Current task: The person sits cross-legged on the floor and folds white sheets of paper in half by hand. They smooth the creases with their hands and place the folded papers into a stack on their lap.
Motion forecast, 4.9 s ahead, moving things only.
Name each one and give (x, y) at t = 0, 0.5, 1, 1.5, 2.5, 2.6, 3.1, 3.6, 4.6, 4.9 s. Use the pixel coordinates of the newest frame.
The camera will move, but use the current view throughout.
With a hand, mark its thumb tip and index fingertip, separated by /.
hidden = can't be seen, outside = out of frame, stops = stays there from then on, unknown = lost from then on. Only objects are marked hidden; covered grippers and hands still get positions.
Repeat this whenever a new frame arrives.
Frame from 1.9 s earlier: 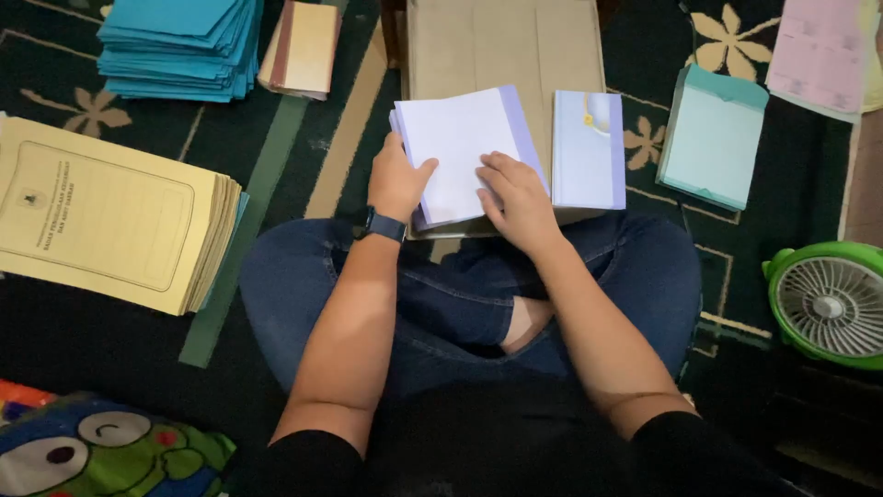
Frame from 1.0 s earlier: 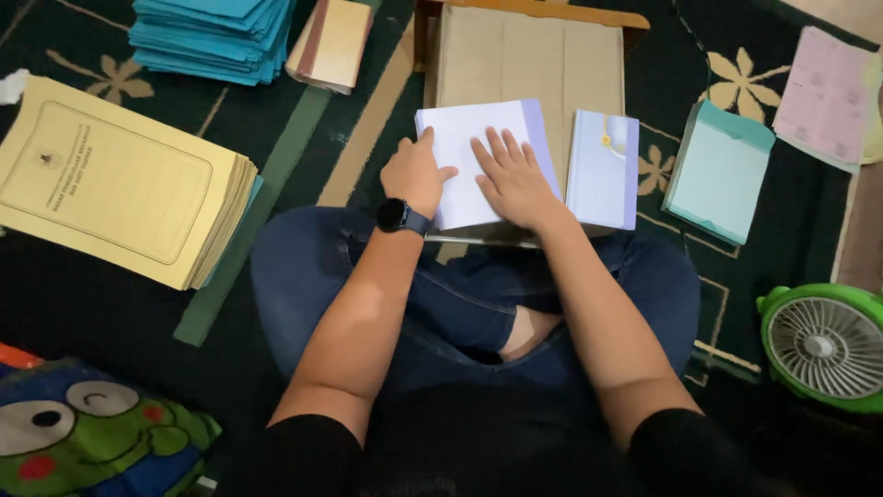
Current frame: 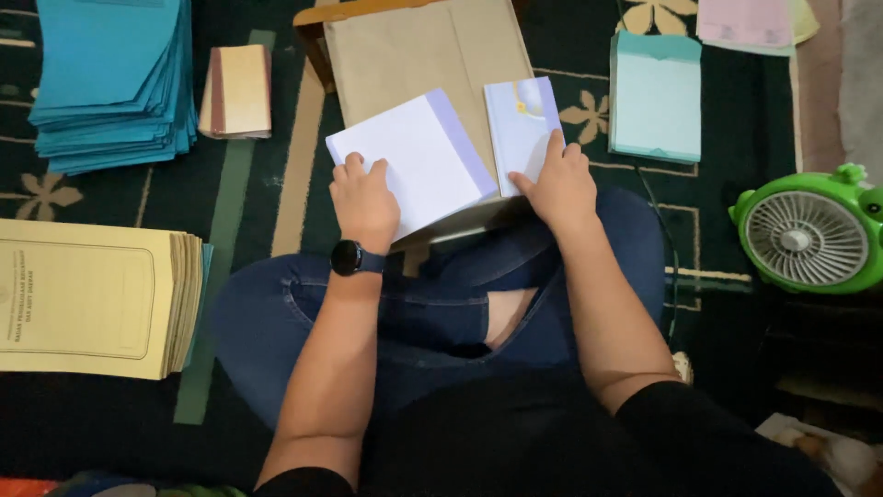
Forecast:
stack of white sheets with purple edges: (411, 163) (411, 163) (404, 176) (412, 172) (415, 166) (415, 165) (415, 160) (431, 132) (416, 158) (413, 160)
white and purple folded sheet: (524, 134) (519, 131) (426, 161) (414, 166) (414, 167) (415, 166) hidden hidden hidden hidden
left hand: (372, 185)/(381, 163) (377, 186)/(381, 171) (381, 156)/(372, 175) (363, 174)/(361, 178) (371, 169)/(347, 136) (373, 166)/(322, 139) (361, 152)/(348, 148) (375, 150)/(326, 119) (386, 164)/(359, 163) (371, 167)/(346, 141)
right hand: (513, 176)/(560, 133) (529, 162)/(552, 121) (408, 208)/(394, 192) (406, 177)/(398, 165) (412, 197)/(400, 161) (424, 196)/(408, 166) (451, 142)/(464, 127) (472, 140)/(532, 85) (439, 146)/(449, 141) (436, 152)/(449, 141)

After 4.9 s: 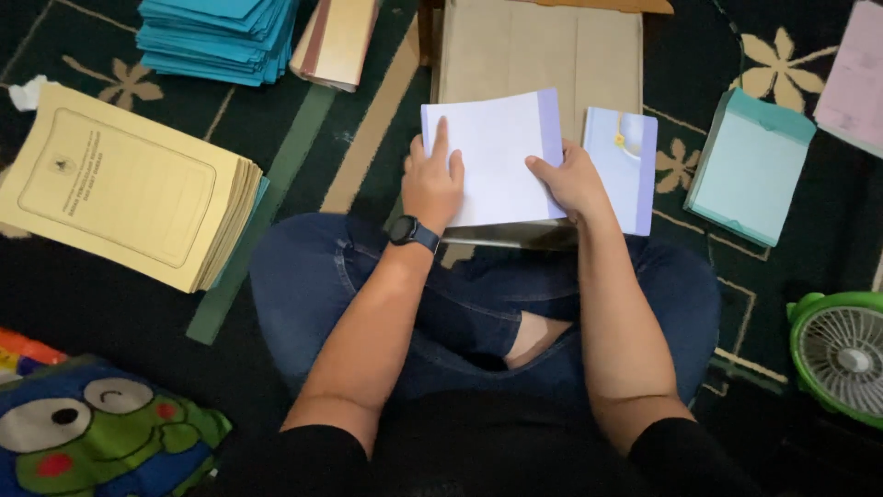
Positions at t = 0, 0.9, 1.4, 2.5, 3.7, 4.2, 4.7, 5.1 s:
white and purple folded sheet: (618, 170) (618, 170) (618, 170) (616, 170) (581, 177) (499, 167) stops
left hand: (454, 154)/(438, 121) (448, 158)/(447, 124) (454, 150)/(435, 138) (476, 168)/(484, 164) (501, 150)/(492, 146) (458, 157)/(444, 150) (456, 155)/(429, 136) (453, 152)/(429, 133)
right hand: (522, 158)/(535, 150) (477, 198)/(478, 158) (471, 213)/(481, 168) (603, 200)/(650, 192) (560, 195)/(561, 166) (507, 201)/(512, 172) stops

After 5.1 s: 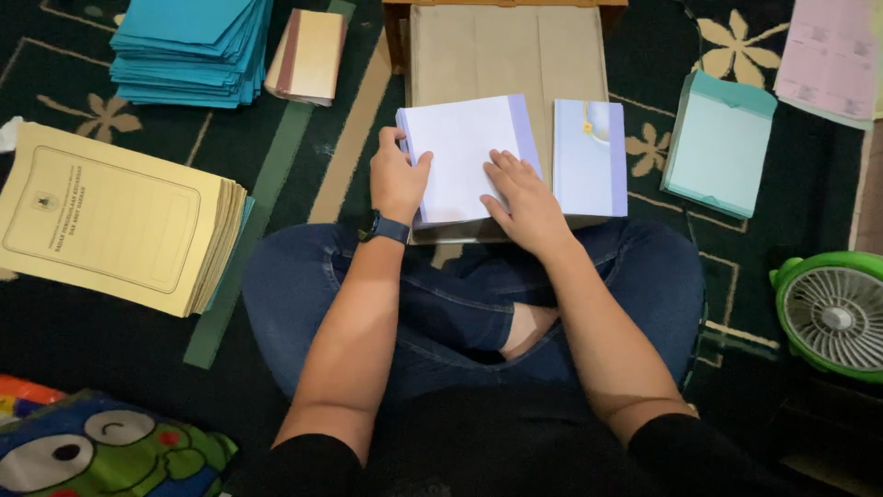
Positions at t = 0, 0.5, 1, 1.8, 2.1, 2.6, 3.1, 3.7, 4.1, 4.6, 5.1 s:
white and purple folded sheet: (590, 157) (590, 157) (590, 157) (590, 157) (590, 157) (590, 157) (587, 153) (583, 150) (516, 137) (480, 168) (476, 159)
left hand: (426, 152)/(401, 136) (434, 155)/(416, 123) (424, 161)/(415, 124) (423, 166)/(412, 124) (421, 165)/(411, 124) (417, 165)/(410, 123) (425, 155)/(412, 120) (424, 147)/(425, 127) (455, 134)/(463, 156) (431, 164)/(427, 174) (423, 157)/(412, 160)
right hand: (482, 198)/(485, 166) (480, 198)/(479, 161) (456, 172)/(454, 134) (454, 180)/(453, 142) (445, 148)/(450, 110) (483, 148)/(505, 115) (572, 190)/(611, 164) (582, 192)/(630, 152) (491, 195)/(480, 168) (475, 193)/(480, 176) (472, 196)/(477, 170)

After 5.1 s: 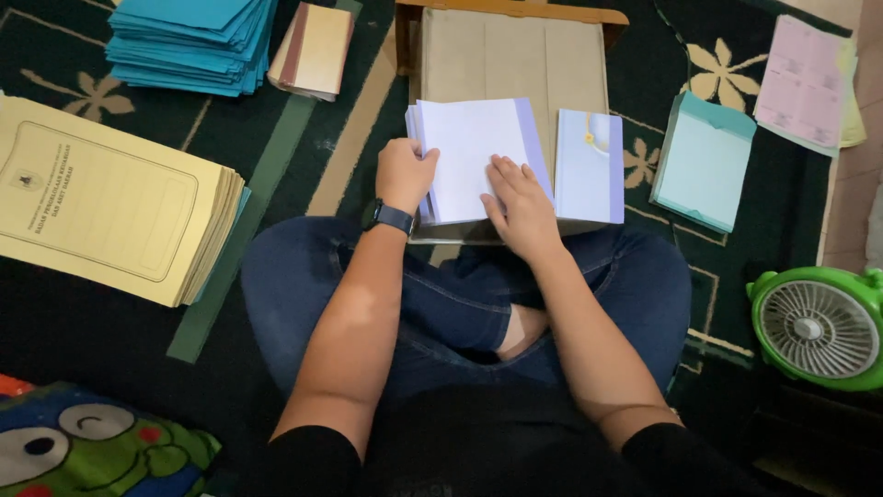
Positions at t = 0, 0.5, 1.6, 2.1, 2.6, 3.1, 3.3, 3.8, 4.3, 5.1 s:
stack of white sheets with purple edges: (480, 162) (479, 158) (477, 159) (492, 151) (515, 143) (508, 145) (508, 149) (488, 156) (478, 170) (476, 161)
left hand: (435, 154)/(423, 157) (434, 146)/(409, 115) (444, 152)/(422, 120) (446, 126)/(434, 110) (462, 143)/(470, 105) (462, 148)/(435, 111) (464, 153)/(445, 119) (455, 152)/(428, 130) (450, 170)/(412, 156) (461, 167)/(464, 160)
right hand: (483, 195)/(488, 169) (481, 197)/(485, 168) (459, 168)/(468, 129) (543, 139)/(566, 118) (557, 160)/(616, 123) (544, 166)/(592, 129) (545, 169)/(569, 134) (531, 151)/(541, 133) (525, 176)/(538, 148) (574, 157)/(566, 148)

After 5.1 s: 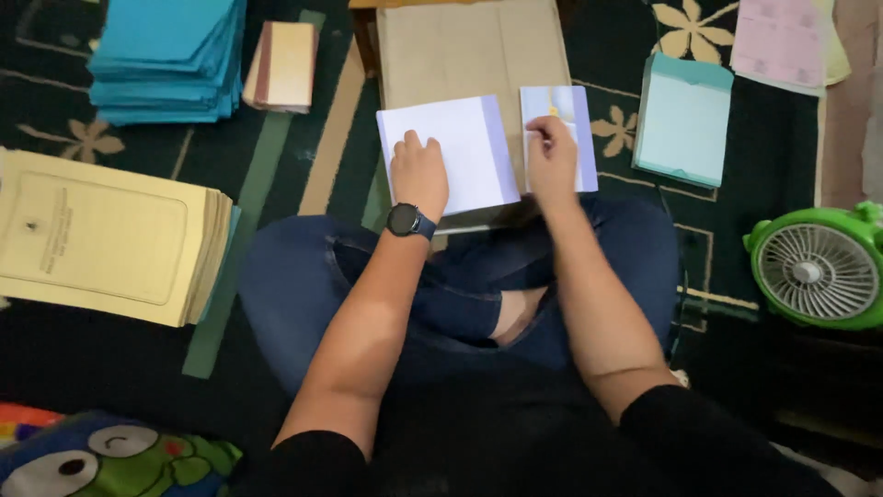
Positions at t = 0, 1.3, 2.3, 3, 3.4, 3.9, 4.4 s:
white and purple folded sheet: (557, 138) (453, 166) (446, 156) stops
left hand: (429, 159)/(432, 153) (417, 147)/(408, 158) (396, 146)/(385, 148) (385, 145)/(353, 119) (405, 151)/(390, 122) (407, 154)/(390, 122) (427, 148)/(386, 123)
right hand: (537, 134)/(527, 127) (405, 229)/(413, 185) (460, 178)/(461, 162) (459, 181)/(459, 165) (451, 184)/(447, 152) (425, 156)/(423, 121) (531, 175)/(583, 155)

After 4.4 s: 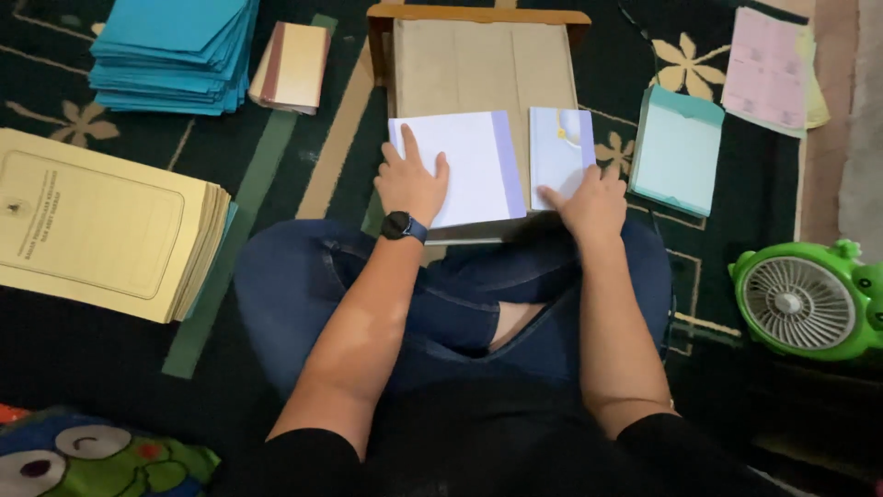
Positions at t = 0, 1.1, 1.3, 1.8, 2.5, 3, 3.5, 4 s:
white and purple folded sheet: (563, 159) (486, 155) (460, 168) stops
left hand: (441, 157)/(402, 129) (453, 145)/(449, 161) (418, 156)/(414, 164) (400, 157)/(399, 161) (421, 157)/(400, 127) (413, 158)/(400, 127) stops
right hand: (540, 191)/(591, 175) (455, 194)/(453, 168) (426, 209)/(428, 183) (466, 185)/(467, 169) (457, 194)/(448, 163) (433, 162)/(432, 125) (551, 180)/(580, 162) (528, 199)/(586, 161)

